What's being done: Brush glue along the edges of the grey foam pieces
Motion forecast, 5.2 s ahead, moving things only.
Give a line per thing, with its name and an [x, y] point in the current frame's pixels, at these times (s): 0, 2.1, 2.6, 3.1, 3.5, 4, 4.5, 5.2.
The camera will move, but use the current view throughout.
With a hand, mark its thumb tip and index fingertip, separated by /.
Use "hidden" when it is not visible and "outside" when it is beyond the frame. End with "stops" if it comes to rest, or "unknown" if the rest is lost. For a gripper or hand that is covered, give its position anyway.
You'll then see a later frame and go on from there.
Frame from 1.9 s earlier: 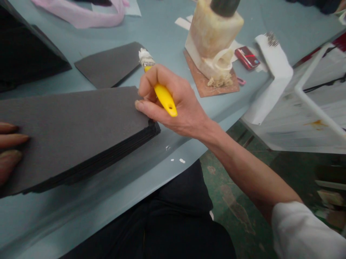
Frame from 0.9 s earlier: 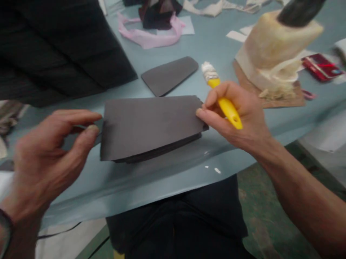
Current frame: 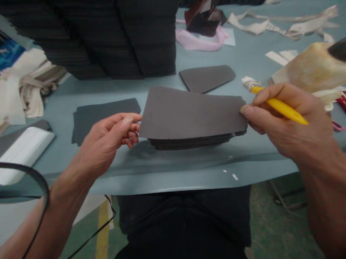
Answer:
yellow-handled glue brush: [274, 101] [281, 100] [287, 100] [281, 100] [283, 100] [293, 97] [309, 92] outside
grey tapered foam piece: [192, 115] [200, 112] [195, 115] [190, 113] [191, 113] [194, 112] [200, 111] [203, 101]
right hand: [239, 112]/[252, 107] [238, 105]/[256, 106] [239, 102]/[261, 106] [236, 106]/[255, 106] [240, 107]/[258, 105] [239, 105]/[267, 102] [248, 101]/[279, 98] [259, 84]/[301, 70]

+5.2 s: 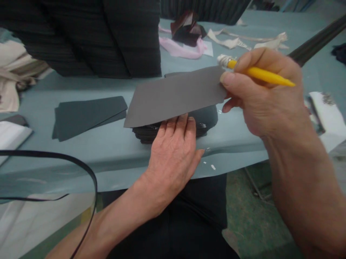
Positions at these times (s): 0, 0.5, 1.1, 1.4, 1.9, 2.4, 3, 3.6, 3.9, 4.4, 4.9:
yellow-handled glue brush: [255, 72] [265, 47] [264, 49] [264, 50] [263, 50] [238, 80] [226, 89] [225, 96] [228, 98] [227, 100] [225, 100]
grey tapered foam piece: [176, 96] [177, 83] [178, 84] [177, 84] [159, 73] [168, 91] [170, 102] [170, 106] [170, 106] [169, 108] [169, 108]
left hand: [198, 146]/[192, 119] [202, 130]/[184, 107] [198, 124]/[178, 109] [178, 118]/[167, 107] [95, 77]/[121, 62] [126, 99]/[128, 97] [135, 104]/[125, 108] [137, 105]/[126, 117] stops
right hand: [212, 82]/[235, 74] [211, 60]/[236, 49] [213, 61]/[234, 50] [216, 67]/[237, 51] [217, 68]/[240, 51] [206, 91]/[230, 85] [211, 101]/[230, 94] [209, 106]/[228, 98] [212, 107]/[228, 99] [211, 111]/[226, 101] [208, 110]/[226, 102]

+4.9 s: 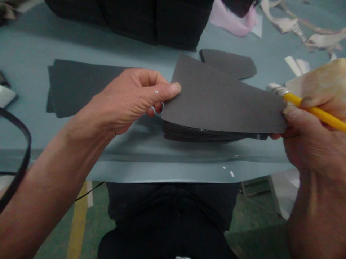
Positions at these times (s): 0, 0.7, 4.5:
yellow-handled glue brush: [307, 106] [306, 106] [326, 109]
right hand: [272, 114]/[300, 107] [273, 113]/[300, 107] [271, 121]/[288, 122]

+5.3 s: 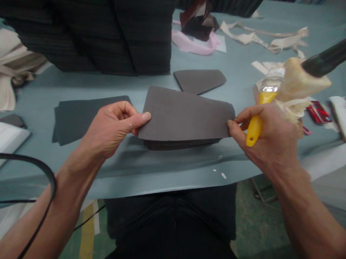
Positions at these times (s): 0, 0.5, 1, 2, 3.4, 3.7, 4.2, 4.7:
yellow-handled glue brush: [263, 106] [262, 108] [259, 107] [287, 103] [219, 88] [220, 89] [211, 96] [208, 95]
left hand: [151, 117]/[137, 124] [148, 114]/[144, 106] [203, 138]/[200, 112] [185, 141]/[208, 107] [201, 132]/[203, 107] [202, 135]/[203, 105] [207, 141]/[195, 100] [198, 128]/[189, 101]
right hand: [231, 122]/[237, 121] [231, 120]/[236, 121] [231, 119]/[235, 119] [251, 110]/[259, 111] [205, 99]/[204, 98] [206, 98]/[204, 98] [200, 103]/[195, 102] [196, 104]/[192, 102]

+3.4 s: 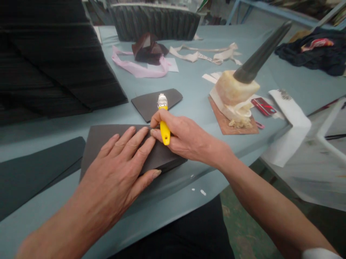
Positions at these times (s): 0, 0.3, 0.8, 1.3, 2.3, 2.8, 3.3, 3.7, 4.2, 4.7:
yellow-handled glue brush: [164, 119] [164, 121] [160, 127] [160, 125] [159, 125] [144, 132] [141, 137] [143, 142] [144, 139] [186, 102]
left hand: [156, 168]/[157, 138] [161, 169]/[155, 137] [168, 173]/[147, 133] [155, 162]/[145, 133] [134, 146]/[136, 126] [130, 146]/[137, 129] [125, 148]/[131, 128] [118, 150]/[129, 131] [115, 146]/[129, 133] [113, 142]/[115, 123]
right hand: [153, 133]/[153, 131] [153, 132]/[152, 131] [152, 136]/[148, 136] [150, 136]/[148, 134] [147, 134]/[146, 132] [142, 144]/[129, 140] [136, 150]/[125, 145] [136, 162]/[127, 151] [133, 162]/[127, 148] [161, 124]/[164, 110]

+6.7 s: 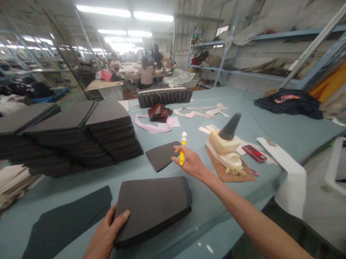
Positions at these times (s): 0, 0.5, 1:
yellow-handled glue brush: [183, 148] [150, 149] [158, 150]
grey tapered foam piece: [163, 155] [167, 156] [175, 154]
right hand: [174, 158]/[176, 153] [144, 159]/[146, 154] [160, 162]/[156, 158]

